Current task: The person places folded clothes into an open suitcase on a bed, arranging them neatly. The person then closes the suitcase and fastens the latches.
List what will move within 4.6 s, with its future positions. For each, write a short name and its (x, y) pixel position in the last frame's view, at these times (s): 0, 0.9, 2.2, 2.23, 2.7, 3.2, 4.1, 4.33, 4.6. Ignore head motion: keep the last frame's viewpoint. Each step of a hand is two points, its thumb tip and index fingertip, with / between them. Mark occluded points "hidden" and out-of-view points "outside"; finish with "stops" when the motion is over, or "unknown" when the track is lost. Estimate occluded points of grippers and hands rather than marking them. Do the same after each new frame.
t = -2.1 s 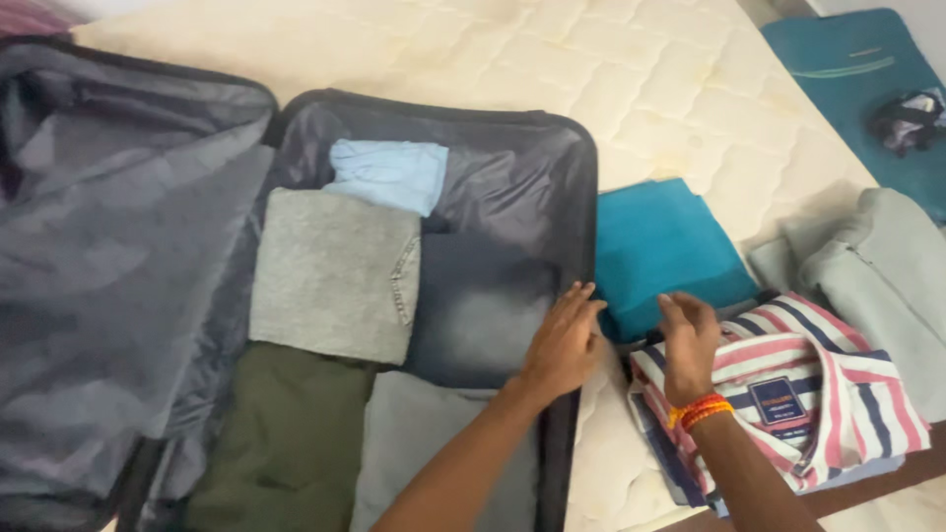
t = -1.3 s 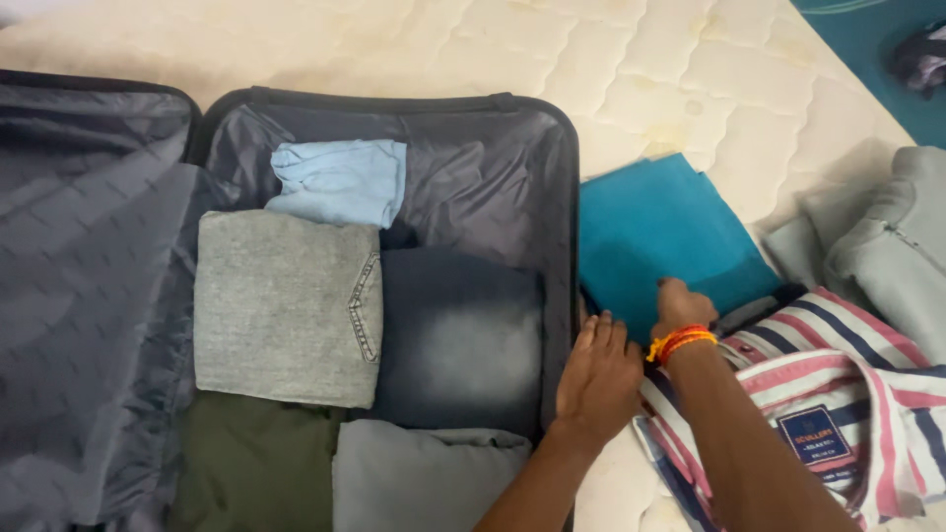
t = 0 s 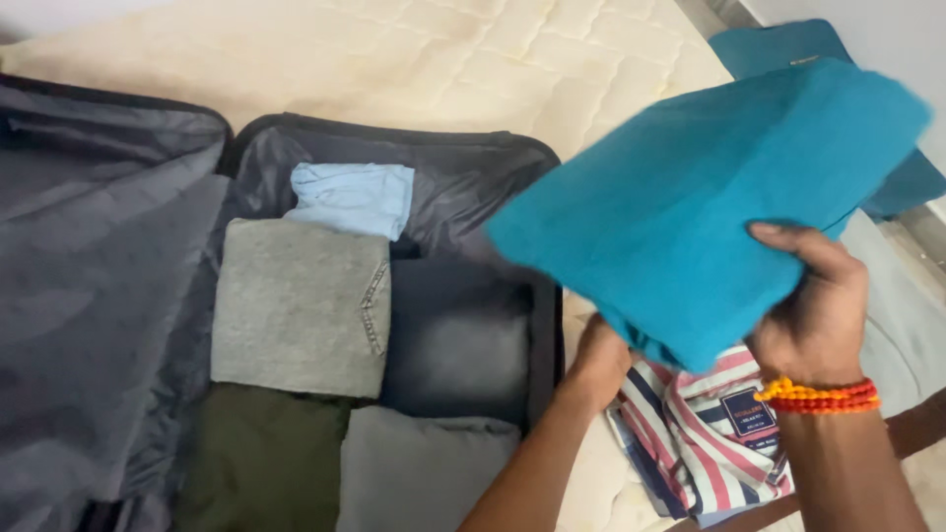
teal folded garment: (709, 207) (450, 317) (442, 348) stops
left hand: (624, 297)/(648, 298) (355, 296)/(385, 286) (427, 381)/(406, 332) (427, 382)/(406, 332) (426, 382)/(402, 330) (426, 418)/(406, 362) (614, 334)/(601, 296) (742, 324)/(724, 286) (869, 361)/(843, 305)
right hand: (768, 229)/(763, 205) (519, 346)/(554, 279) (443, 378)/(488, 331) (443, 378)/(487, 332) (443, 386)/(482, 340) (451, 414)/(488, 366) (750, 306)/(748, 284) (929, 307)/(921, 297) outside

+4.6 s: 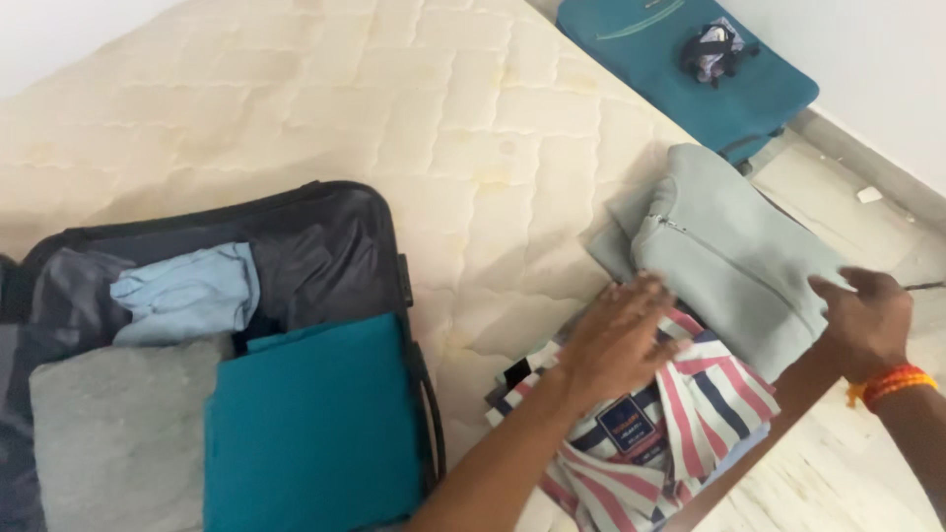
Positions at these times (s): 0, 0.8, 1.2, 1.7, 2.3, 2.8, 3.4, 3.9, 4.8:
pale grey-green zip sweatshirt: (732, 259) (761, 255) (764, 192) (561, 181) (446, 262) (337, 287) (328, 275) stops
left hand: (688, 342)/(665, 291) (720, 373)/(686, 325) (744, 399)/(728, 376) (599, 307)/(637, 301) (198, 301)/(276, 264) (229, 308)/(221, 297) (246, 296)/(229, 281) (254, 278)/(224, 248) (262, 346)/(228, 318)
right hand: (818, 286)/(845, 279) (829, 292)/(799, 277) (819, 197)/(827, 173) (670, 173)/(624, 156) (549, 257)/(541, 251) (363, 287)/(422, 234) (315, 311)/(343, 247) (292, 349)/(280, 285) (297, 352)/(279, 306)

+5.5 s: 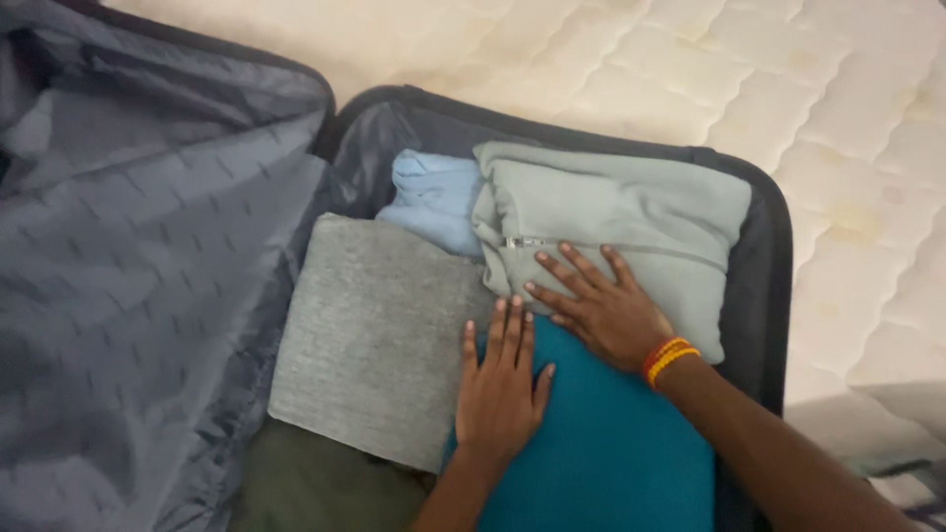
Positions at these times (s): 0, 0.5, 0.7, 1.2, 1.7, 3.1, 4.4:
left hand: (557, 365)/(528, 315) (548, 368)/(529, 319) (547, 369)/(530, 317) (557, 504)/(532, 421) outside/(572, 522) outside outside
right hand: (553, 322)/(527, 282) (589, 372)/(631, 304) (589, 370)/(627, 304) (580, 500)/(616, 429) outside/(614, 506) outside outside

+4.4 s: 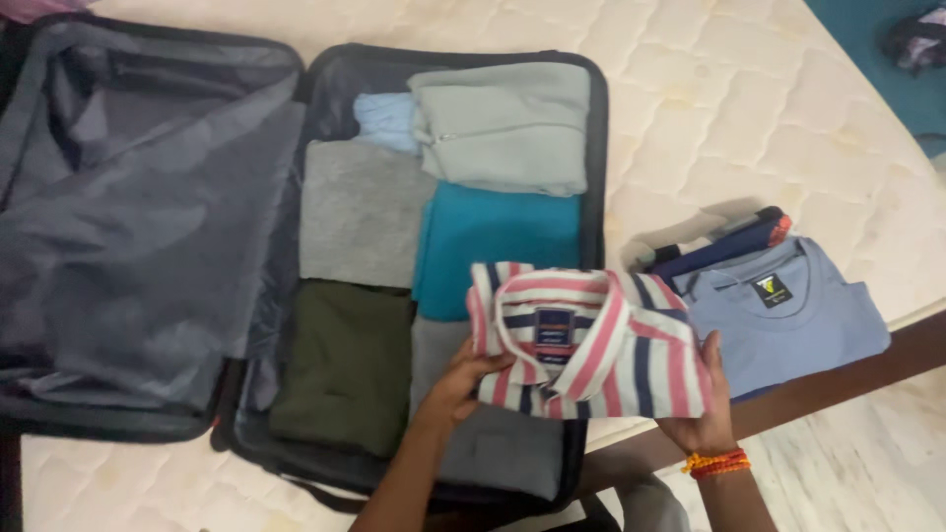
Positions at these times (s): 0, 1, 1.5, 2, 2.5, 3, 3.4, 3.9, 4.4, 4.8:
pink, white and navy striped shirt: (588, 343) (331, 373) (332, 381) (316, 384) (317, 377) (304, 378) (325, 384) stops
blue-grey T-shirt: (783, 318) (783, 318) (783, 318) (783, 318) (783, 318) (783, 318) (783, 318) (783, 318) (761, 332) (766, 326)
left hand: (509, 358)/(505, 327) (312, 442)/(276, 423) (318, 447)/(285, 442) (330, 421)/(250, 407) (343, 424)/(266, 397) (349, 417)/(286, 390) (475, 373)/(459, 339) (639, 383)/(626, 347) (678, 398)/(665, 368) (654, 399)/(647, 377)
right hand: (719, 335)/(655, 317) (347, 342)/(326, 312) (340, 325)/(335, 303) (268, 398)/(265, 352) (287, 410)/(286, 355) (354, 386)/(349, 355) (515, 346)/(513, 317) (691, 356)/(711, 338) (790, 367)/(795, 388) (772, 363)/(789, 341)

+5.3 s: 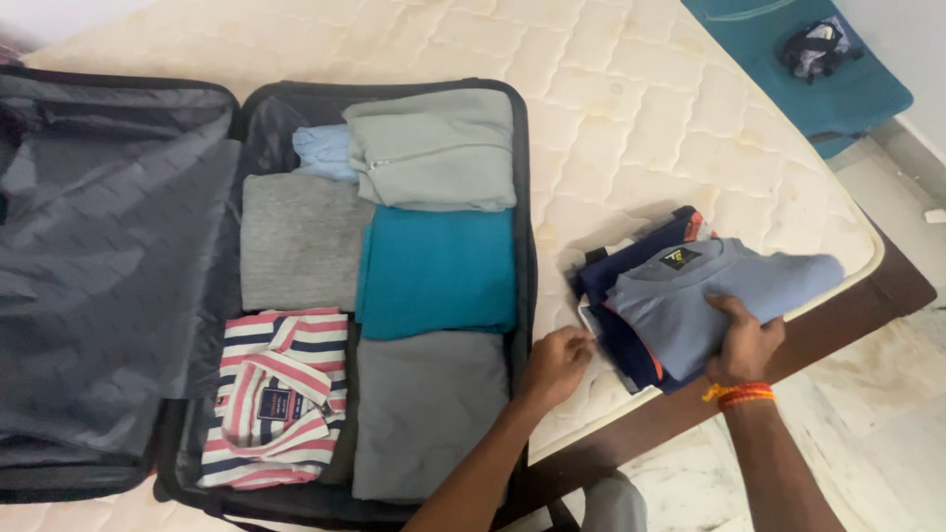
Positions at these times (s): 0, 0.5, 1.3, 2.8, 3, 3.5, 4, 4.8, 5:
blue-grey T-shirt: (709, 296) (671, 296) (611, 294) (465, 410) (464, 411) (464, 411) (457, 408) (479, 410) (479, 410)
left hand: (589, 350)/(591, 334) (572, 296)/(569, 289) (457, 292)/(525, 294) (451, 445)/(430, 402) (478, 456)/(443, 387) (459, 436)/(452, 391) (456, 421)/(448, 395) (663, 359)/(664, 322) (663, 373)/(665, 330)
right hand: (714, 295)/(741, 282) (697, 307)/(691, 289) (656, 303)/(640, 287) (458, 394)/(475, 362) (456, 380)/(476, 345) (453, 417)/(471, 382) (468, 402)/(476, 382) (742, 287)/(764, 276) (736, 279)/(780, 260)

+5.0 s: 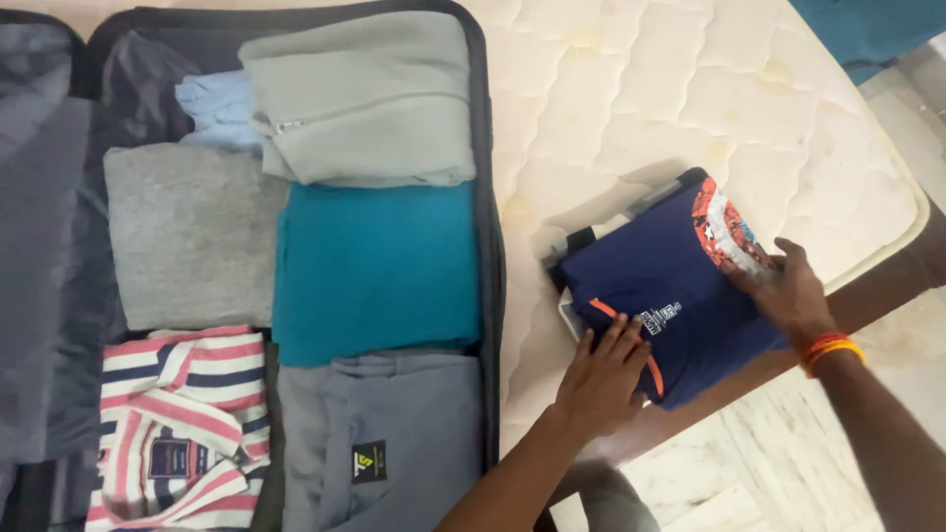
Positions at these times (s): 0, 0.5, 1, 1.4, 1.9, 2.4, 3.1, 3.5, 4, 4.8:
navy T-shirt with red print: (673, 288) (695, 301) (699, 321) (585, 304) (430, 316) (403, 290) (380, 278) (384, 292) (377, 289) (385, 286)
left hand: (640, 397)/(643, 341) (638, 408)/(633, 379) outside/(693, 520) (611, 416)/(622, 406) (275, 311)/(329, 293) (336, 323)/(310, 276) (307, 310)/(283, 274) (308, 314)/(285, 293) (365, 290)/(352, 252) (382, 334)/(350, 268)
right hand: (728, 269)/(781, 242) (738, 300)/(743, 278) (726, 321)/(733, 269) (669, 319)/(654, 256) (487, 335)/(504, 250) (431, 294)/(461, 225) (445, 273)/(454, 237) (453, 284)/(455, 251) (388, 277)/(401, 234) (378, 363)/(383, 288)

